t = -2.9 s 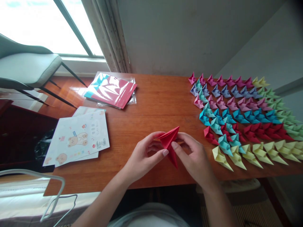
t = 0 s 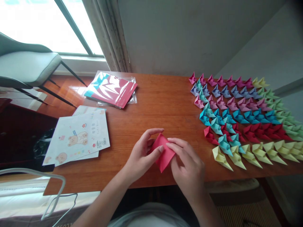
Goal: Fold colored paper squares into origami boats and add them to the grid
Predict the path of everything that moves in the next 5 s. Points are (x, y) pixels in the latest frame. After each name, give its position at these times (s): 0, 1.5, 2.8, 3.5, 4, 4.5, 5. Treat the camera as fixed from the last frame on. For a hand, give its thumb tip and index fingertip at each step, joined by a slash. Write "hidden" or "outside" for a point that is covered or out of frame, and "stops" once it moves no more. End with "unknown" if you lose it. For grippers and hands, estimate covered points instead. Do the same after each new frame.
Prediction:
red folded origami paper: (163, 152) (164, 151) (158, 142) (168, 161) (168, 161) (166, 160) (163, 152)
left hand: (165, 147)/(163, 133) (170, 150)/(167, 149) (156, 137)/(156, 144) (170, 154)/(160, 164) (168, 151)/(160, 163) (166, 149)/(158, 161) (162, 143)/(156, 157)
right hand: (175, 152)/(164, 146) (175, 141)/(171, 138) (158, 155)/(158, 162) (168, 143)/(167, 149) (168, 143)/(168, 148) (168, 144)/(168, 150) (169, 146)/(170, 152)

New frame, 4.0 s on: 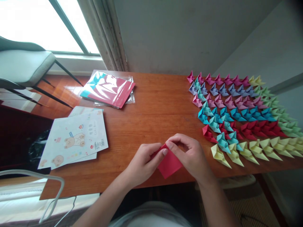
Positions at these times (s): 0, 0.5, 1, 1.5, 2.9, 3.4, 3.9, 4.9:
red folded origami paper: (168, 161) (166, 159) (162, 152) (169, 149) (167, 148) stops
left hand: (168, 151)/(159, 163) (166, 149)/(158, 161) (161, 143)/(156, 157) (161, 143)/(162, 146) (168, 160)/(167, 148) (165, 157)/(168, 148) (161, 153)/(168, 147) (164, 149)/(166, 151)
right hand: (167, 143)/(167, 148) (167, 144)/(167, 150) (169, 146)/(170, 152) (178, 142)/(177, 147) (180, 146)/(175, 146) (181, 152)/(172, 150) (177, 152)/(167, 149) (177, 148)/(173, 149)

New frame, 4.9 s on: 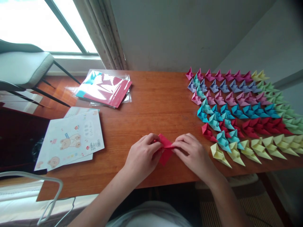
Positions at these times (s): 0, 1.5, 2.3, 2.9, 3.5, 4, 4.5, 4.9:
left hand: (161, 148)/(164, 151) (159, 143)/(161, 143) (159, 150)/(162, 145) (155, 149)/(157, 150) (159, 151)/(159, 147) (158, 146)/(160, 139) (158, 145)/(161, 139) (158, 156)/(162, 146)
right hand: (174, 147)/(170, 149) (170, 143)/(170, 147) (170, 146)/(170, 150) (174, 150)/(170, 152) (173, 147)/(170, 150) (169, 142)/(171, 147) (167, 139)/(172, 146) (167, 139)/(172, 146)

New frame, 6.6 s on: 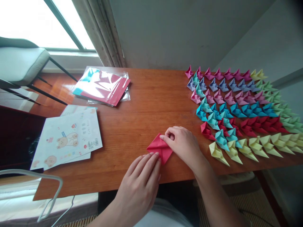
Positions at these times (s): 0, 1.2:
left hand: (157, 176)/(163, 162) (177, 175)/(167, 147)
right hand: (162, 136)/(168, 141) (163, 133)/(163, 136)

